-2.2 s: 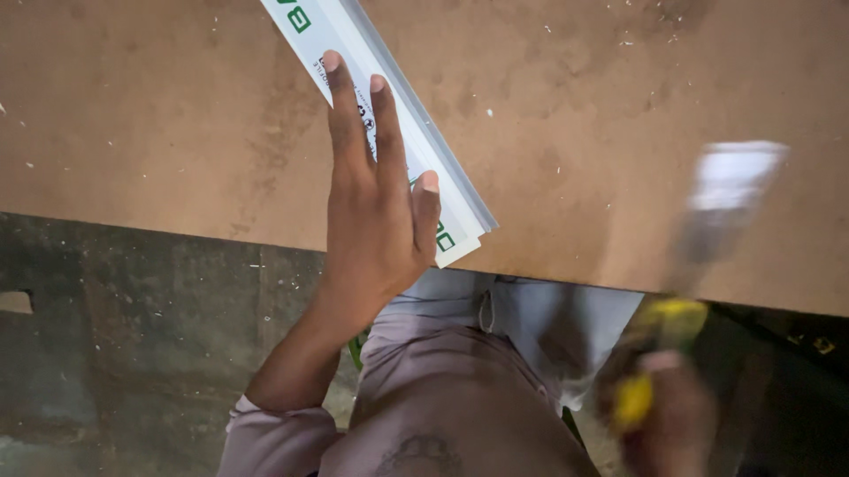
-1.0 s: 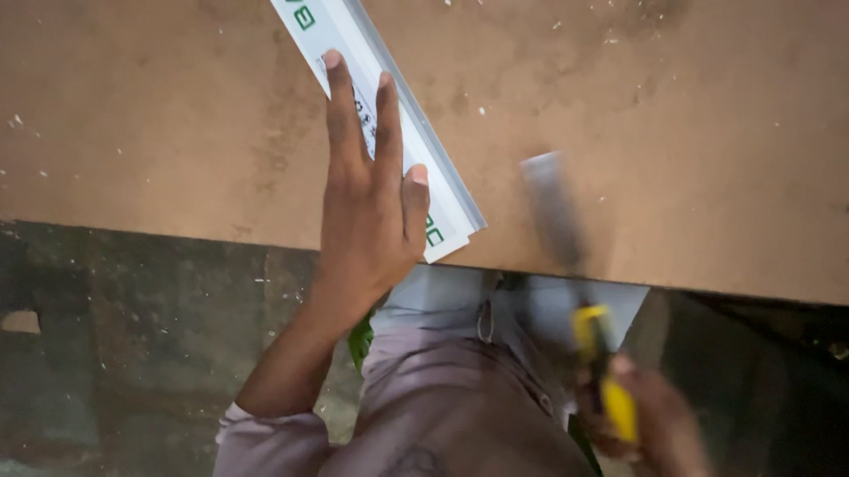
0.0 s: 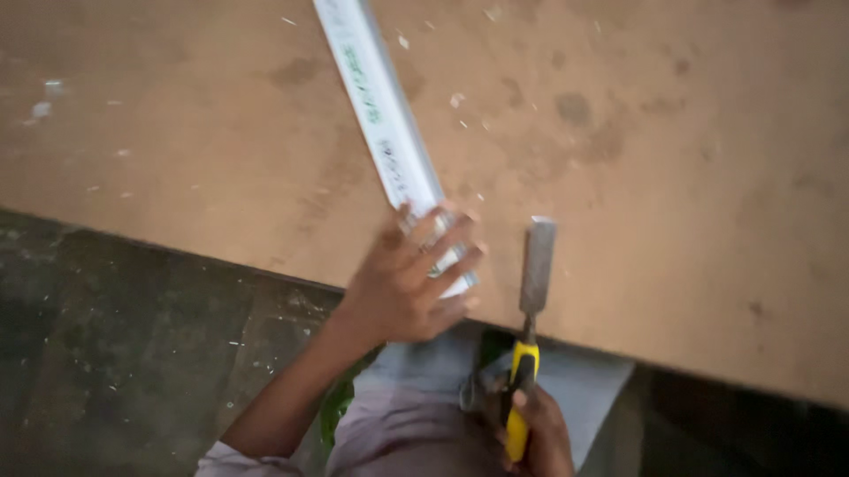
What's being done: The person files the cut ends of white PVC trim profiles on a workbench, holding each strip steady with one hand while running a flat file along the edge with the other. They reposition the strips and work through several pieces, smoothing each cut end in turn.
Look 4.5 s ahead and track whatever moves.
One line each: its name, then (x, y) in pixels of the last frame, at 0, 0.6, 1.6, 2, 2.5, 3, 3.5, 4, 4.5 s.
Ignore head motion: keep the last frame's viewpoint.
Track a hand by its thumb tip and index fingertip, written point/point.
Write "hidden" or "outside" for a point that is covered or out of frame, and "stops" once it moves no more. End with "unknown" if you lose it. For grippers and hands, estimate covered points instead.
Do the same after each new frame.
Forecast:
white PVC profile with green lettering: (385, 126) (368, 92) (370, 91) (372, 95) (375, 92) stops
flat file with yellow and black handle: (528, 338) (550, 294) (461, 333) (454, 330) (450, 329) (439, 340) (446, 330) stops
left hand: (467, 296)/(469, 250) (478, 289)/(486, 273) (457, 294)/(468, 273) (460, 298)/(461, 278) (455, 301)/(457, 281) (457, 292)/(454, 283) (458, 291)/(460, 283) stops
right hand: (526, 395)/(500, 389) (473, 302)/(482, 295) (420, 325)/(432, 307) (421, 330)/(433, 310) (423, 335)/(434, 313) (423, 345)/(439, 337) (431, 333)/(444, 320) (436, 332)/(447, 317) (438, 342)/(451, 330)

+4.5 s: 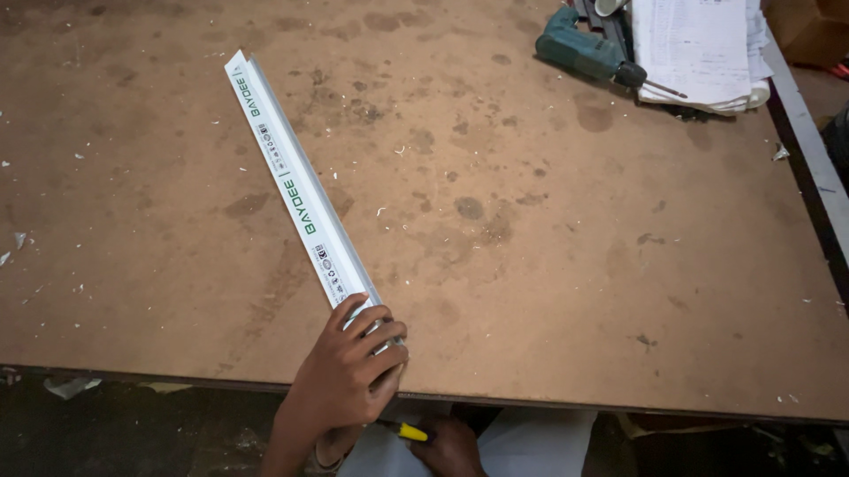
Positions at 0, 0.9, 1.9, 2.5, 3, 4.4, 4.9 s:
white PVC profile with green lettering: (310, 207) (312, 205) (418, 256) (424, 262) (428, 254) (522, 299) (405, 170)
flat file with yellow and black handle: (402, 429) (405, 429) (421, 427) (423, 424) (425, 421) (419, 422) (434, 421)
left hand: (398, 367)/(400, 356) (412, 357)/(405, 321) (561, 415)/(569, 363) (543, 426)/(552, 384) (554, 361)/(560, 329) (503, 380)/(550, 390) (425, 188)/(444, 170)
right hand: (398, 442)/(410, 427) (402, 443)/(418, 432) (460, 397)/(483, 366) (428, 419)/(445, 379) (429, 439)/(431, 412) (420, 443)/(426, 418) (429, 430)/(435, 420)

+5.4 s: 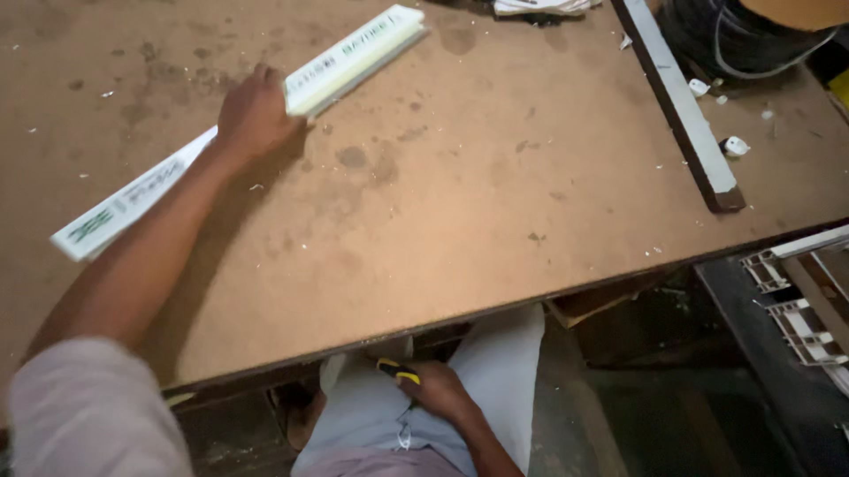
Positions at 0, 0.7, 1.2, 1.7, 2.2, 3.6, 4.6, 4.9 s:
white PVC profile with green lettering: (245, 126) (271, 288) (346, 279) (454, 267) (350, 285) (339, 288) stops
flat file with yellow and black handle: (387, 367) (520, 457) (631, 332) (641, 209) (675, 281) (647, 246) (637, 249) (636, 254)
left hand: (321, 111)/(294, 66) (343, 311)/(356, 264) (358, 313)/(399, 270) (453, 304)/(474, 255) (442, 292)/(466, 266) stops
right hand: (390, 379)/(391, 365) (585, 474)/(582, 446) (689, 373)/(713, 367) (587, 235)/(594, 230) (576, 280)/(592, 270) (565, 238)/(580, 236) stops

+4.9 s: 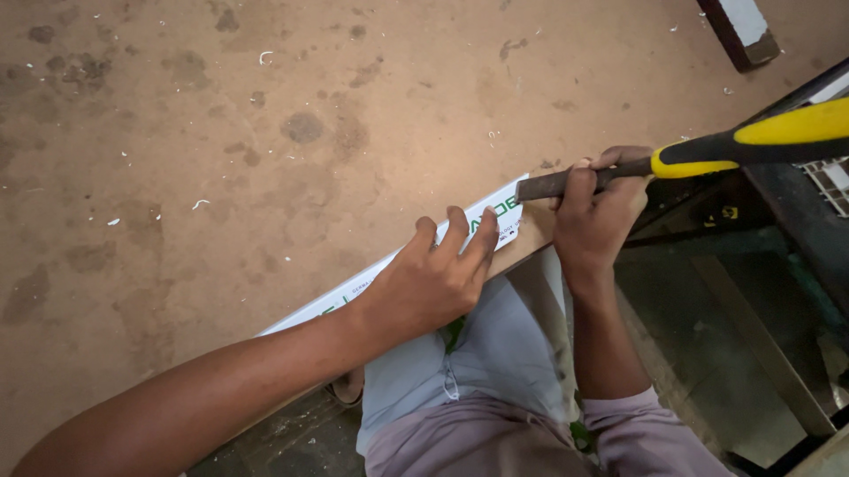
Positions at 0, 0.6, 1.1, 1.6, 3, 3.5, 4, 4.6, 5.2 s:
white PVC profile with green lettering: (345, 294) (343, 295) (345, 293) (344, 289) (336, 345) (336, 339) (306, 352) (306, 355) (301, 364)
flat file with yellow and black handle: (677, 160) (676, 181) (676, 218) (540, 356) (477, 298) stops
left hand: (465, 261)/(487, 224) (462, 259)/(484, 222) (458, 257)/(482, 222) (486, 263)/(488, 228) (505, 222)/(515, 206) (497, 236)/(509, 217) (511, 233)/(518, 215) (502, 232)/(509, 221) (515, 245)/(504, 226)
right hand: (581, 164)/(601, 159) (582, 181)/(602, 177) (576, 209)/(594, 210) (475, 314)/(483, 318) (442, 307)/(446, 296) stops

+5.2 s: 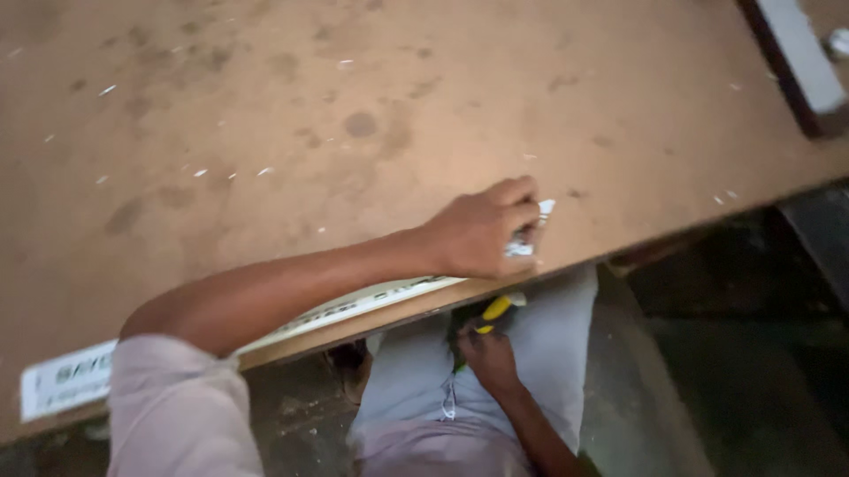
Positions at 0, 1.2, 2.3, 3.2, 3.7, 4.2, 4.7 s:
white PVC profile with green lettering: (308, 321) (322, 327) (302, 333) (322, 321) stops
left hand: (526, 261)/(520, 241) (517, 263)/(520, 237) (520, 237)/(515, 222) (526, 205)/(520, 194) (518, 224)/(520, 212) (525, 209)/(526, 196) (520, 195)/(519, 179)

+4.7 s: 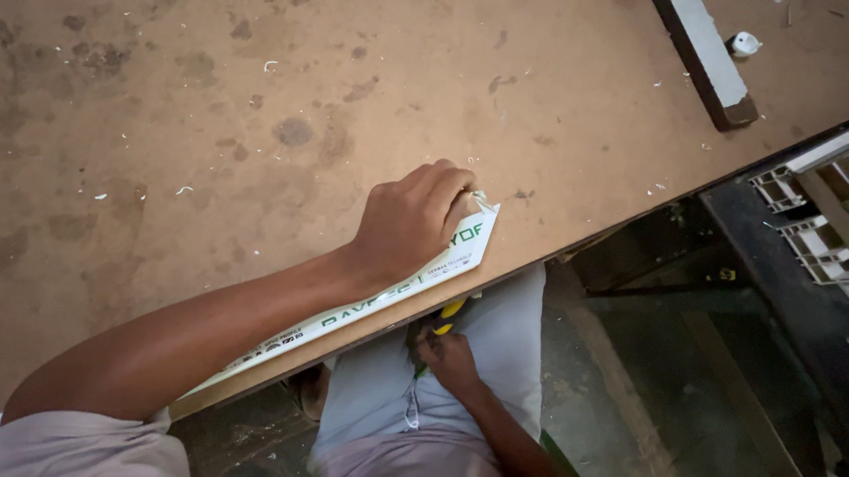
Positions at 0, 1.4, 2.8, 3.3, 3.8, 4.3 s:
white PVC profile with green lettering: (276, 344) (263, 346) (263, 356) (264, 350) (267, 357) (276, 352)
left hand: (469, 202)/(467, 186) (466, 211)/(460, 198) (483, 222)/(494, 204) (479, 220)/(481, 210) (484, 235)/(513, 216) (492, 248)/(514, 235)
right hand: (409, 332)/(414, 325) (405, 335)/(408, 335) (402, 332)/(400, 330) (397, 329)/(397, 328) (390, 333)/(389, 326) (397, 334)/(400, 325)

